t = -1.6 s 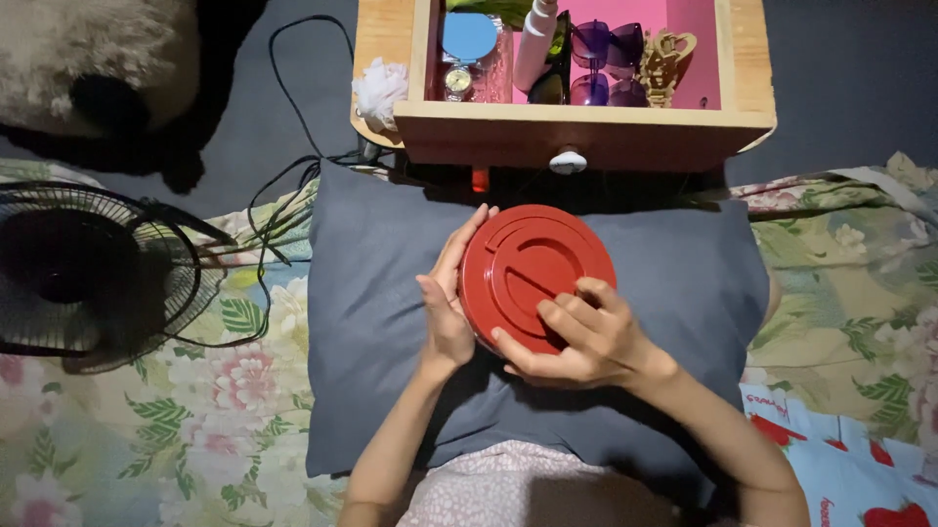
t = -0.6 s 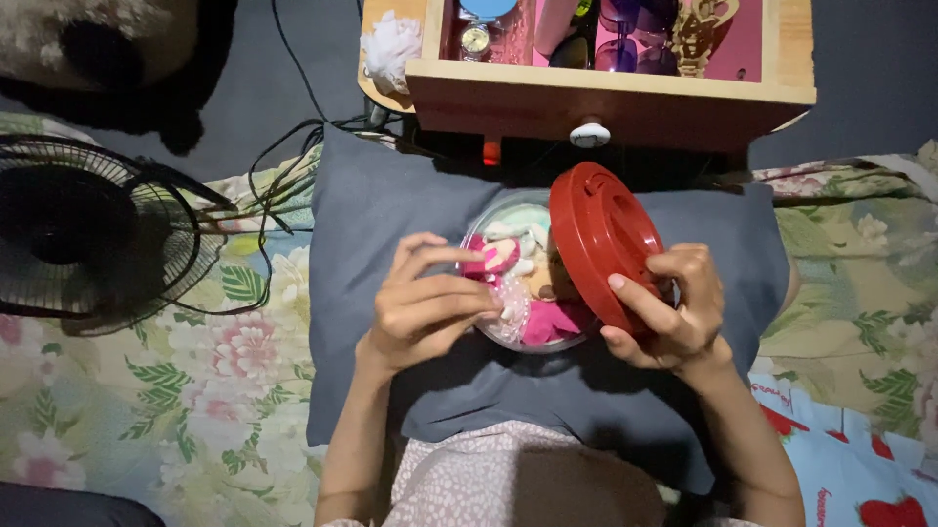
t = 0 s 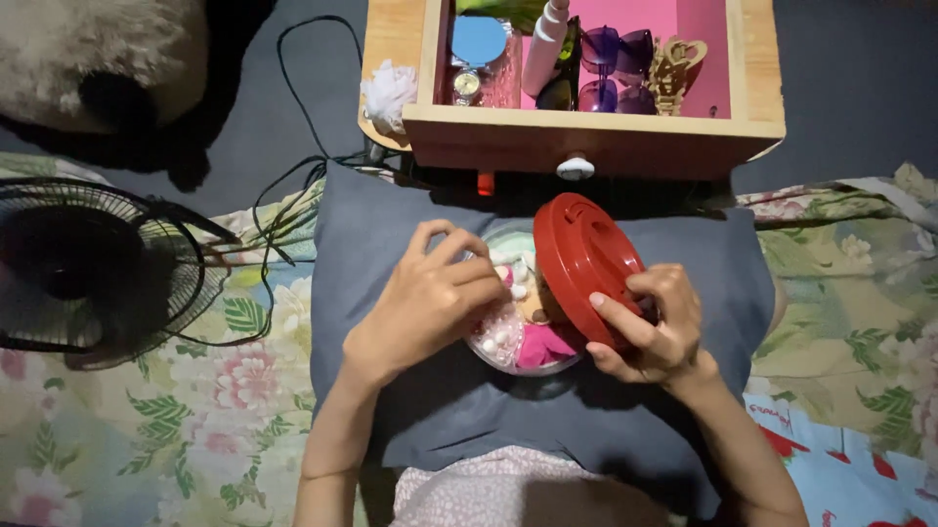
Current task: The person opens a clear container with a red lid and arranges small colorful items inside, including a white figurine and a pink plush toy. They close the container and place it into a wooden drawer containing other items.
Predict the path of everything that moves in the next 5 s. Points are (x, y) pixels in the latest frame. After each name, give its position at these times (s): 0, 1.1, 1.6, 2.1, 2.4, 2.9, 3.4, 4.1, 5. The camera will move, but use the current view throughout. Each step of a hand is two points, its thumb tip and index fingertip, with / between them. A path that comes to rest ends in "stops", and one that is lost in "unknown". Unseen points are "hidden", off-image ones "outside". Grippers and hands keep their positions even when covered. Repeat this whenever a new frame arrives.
round red lid: (592, 272) (531, 291) (525, 296) (527, 299) (527, 297) (529, 300) (521, 296) (525, 299) (516, 297)
left hand: (503, 289)/(498, 298) (473, 289)/(479, 221) (489, 318)/(478, 239) (483, 264)/(494, 197) (491, 239)/(515, 215) (467, 299)/(471, 250) (468, 253)/(470, 254) (422, 248)/(458, 226) (463, 250)/(453, 267)
right hand: (591, 347)/(589, 302) (497, 379)/(492, 340) (574, 298)/(551, 245) (595, 328)/(587, 257) (609, 341)/(603, 275) (644, 273)/(567, 233) (603, 286)/(598, 265) (622, 263)/(582, 219) (585, 283)/(586, 259)

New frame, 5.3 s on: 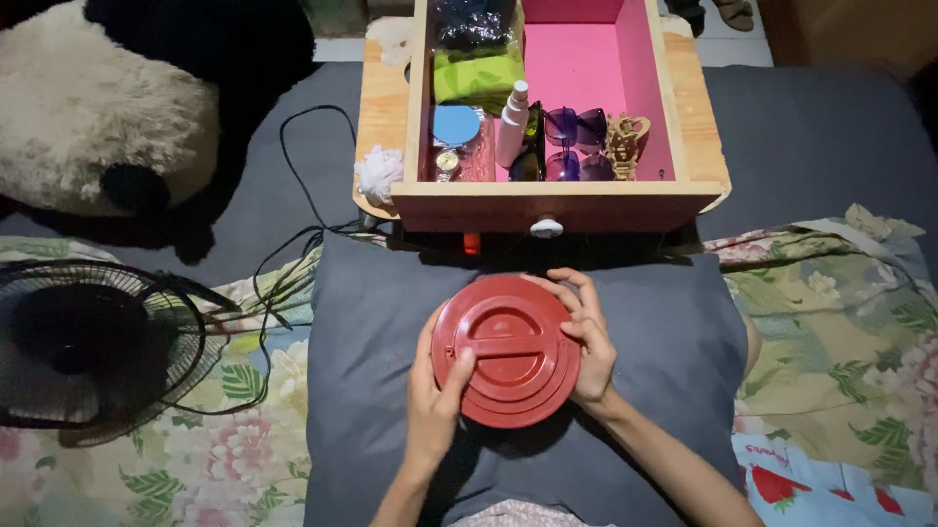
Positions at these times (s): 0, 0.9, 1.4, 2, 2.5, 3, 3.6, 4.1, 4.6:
left hand: (457, 344)/(451, 305) (462, 335)/(461, 298) (456, 310)/(468, 291) (488, 337)/(474, 305) (455, 341)/(458, 302) (451, 328)/(472, 312) (460, 339)/(463, 301) (451, 325)/(474, 307) (453, 308)/(474, 304)
right hand: (566, 328)/(553, 279) (578, 354)/(572, 271) (589, 315)/(569, 267) (610, 312)/(570, 314) (596, 287)/(534, 268) (607, 292)/(551, 291) (604, 271)/(531, 260) (598, 272)/(537, 282) (584, 278)/(544, 282)

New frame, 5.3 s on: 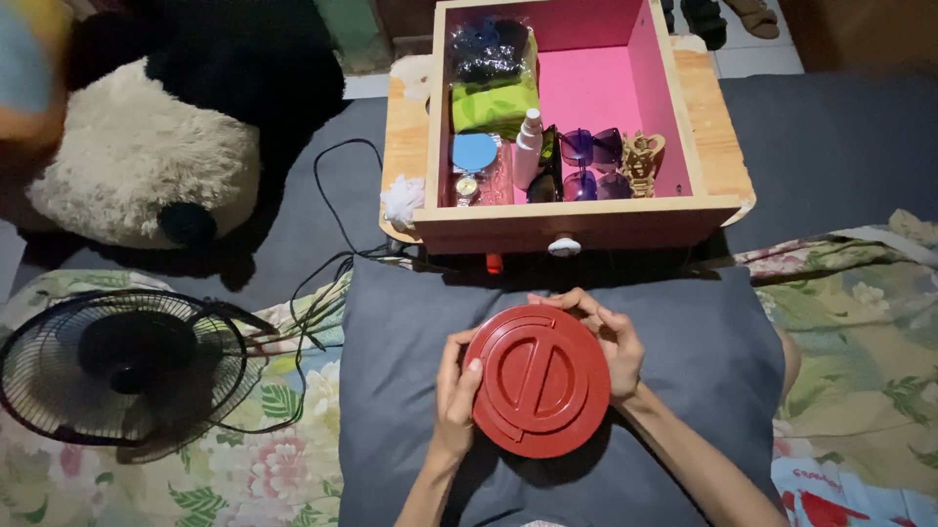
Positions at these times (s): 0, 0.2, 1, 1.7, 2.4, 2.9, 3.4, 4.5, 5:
round red lid: (536, 379) (536, 379) (536, 373) (536, 355) (511, 305) (517, 305) (539, 315) (545, 303) (557, 303)
clear plastic container of toys: hidden hidden hidden hidden (527, 384) (533, 395) (547, 409) (549, 383) (559, 384)
left hand: (478, 361)/(488, 338) (480, 359)/(488, 337) (490, 367)/(485, 334) (462, 315)/(482, 302) (460, 327)/(460, 285) (483, 361)/(472, 301) (503, 363)/(489, 318) (521, 348)/(517, 309) (553, 352)/(524, 279)
right hand: (601, 311)/(551, 308) (600, 313)/(556, 312) (606, 314)/(539, 293) (608, 294)/(557, 266) (538, 405)/(550, 306) (592, 358)/(540, 357) (616, 366)/(547, 351) (578, 349)/(596, 270) (603, 332)/(604, 304)

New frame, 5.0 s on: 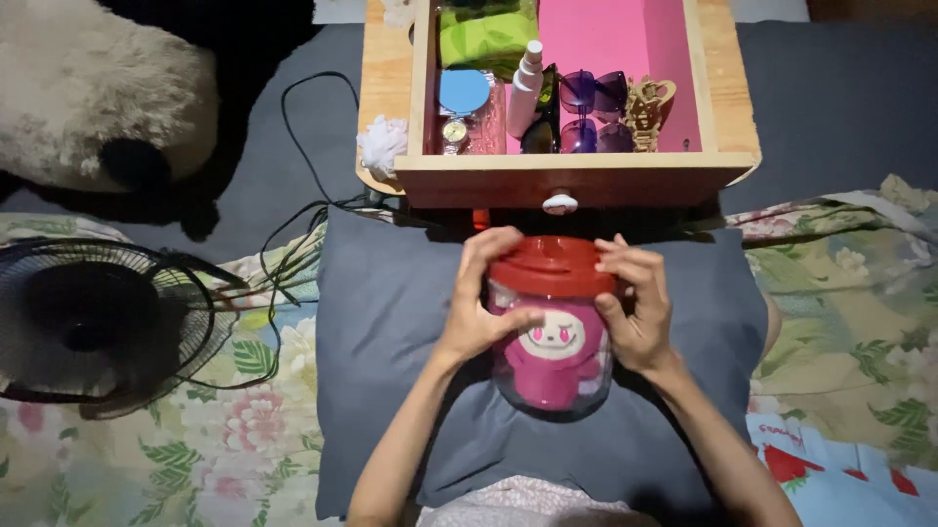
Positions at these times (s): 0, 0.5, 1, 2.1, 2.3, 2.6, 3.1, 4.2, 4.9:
round red lid: (551, 265) (584, 282) (619, 294) (642, 296) (620, 283) (626, 289) (587, 300) (580, 296) (558, 323)
clear plastic container of toys: (550, 350) (576, 363) (597, 363) (614, 369) (601, 361) (604, 373) (573, 388) (573, 377) (550, 399)
left hand: (546, 317)/(517, 239) (587, 352)/(563, 277) (603, 400)/(549, 256) (636, 399)/(566, 263) (603, 361)/(550, 260) (561, 336)/(551, 267) (593, 385)/(591, 309) (557, 320)/(567, 297) (564, 321)/(514, 324)
right hand: (599, 297)/(600, 267) (592, 328)/(617, 287) (625, 328)/(639, 299) (682, 320)/(709, 285) (661, 344)/(697, 289) (665, 360)/(675, 294) (598, 360)/(638, 293) (596, 324)/(608, 299) (543, 406)/(577, 300)

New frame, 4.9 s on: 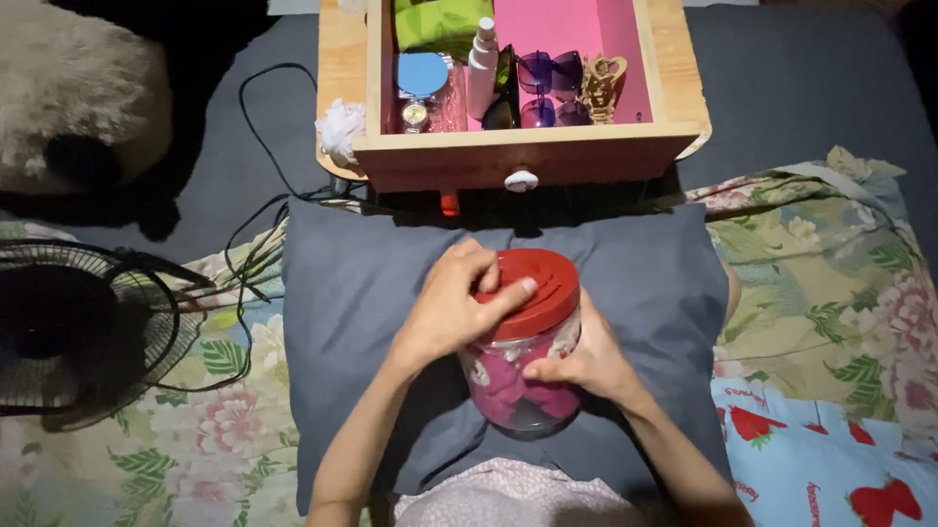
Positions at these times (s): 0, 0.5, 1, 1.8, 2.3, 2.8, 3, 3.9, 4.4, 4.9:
round red lid: (523, 291) (529, 287) (526, 279) (622, 210) outside outside outside outside stops
clear plastic container of toys: (523, 372) (521, 369) (522, 360) (571, 301) outside outside outside outside stops
left hand: (530, 289)/(482, 296) (539, 341)/(552, 266) (534, 314)/(545, 252) (442, 158)/(437, 123) (459, 165)/(443, 135) (463, 166)/(448, 138) (467, 178)/(456, 144) (460, 185)/(458, 134) (398, 79)/(373, 16) (422, 75)/(425, 79)
right hand: (516, 378)/(546, 274) (516, 368)/(542, 271) (519, 356)/(544, 241) (662, 291)/(682, 187) outside outside outside outside (523, 26)/outside (476, 79)/(487, 53)

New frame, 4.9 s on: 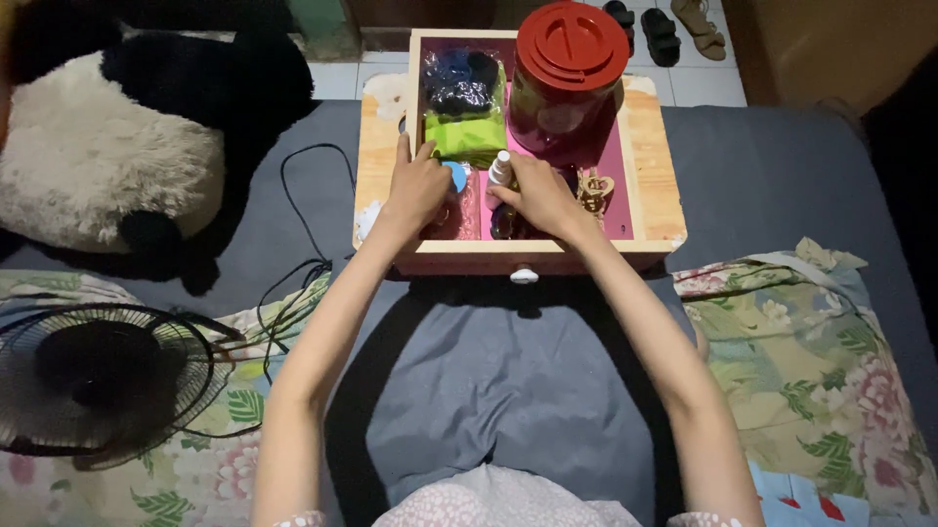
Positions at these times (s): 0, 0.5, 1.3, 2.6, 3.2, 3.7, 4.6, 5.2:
left hand: (444, 175)/(447, 177) (439, 180)/(441, 183) (501, 202)/(508, 130) (496, 200)/(502, 141) (496, 205)/(497, 158) (494, 207)/(485, 188) (435, 167)/(461, 124) (484, 143)/(450, 89)
right hand: (491, 192)/(500, 171) (500, 205)/(494, 159) (514, 198)/(509, 182) (599, 196)/(597, 175) (548, 243)/(547, 190) (551, 238)/(544, 182) (543, 120)/(588, 49) (541, 102)/(599, 54)

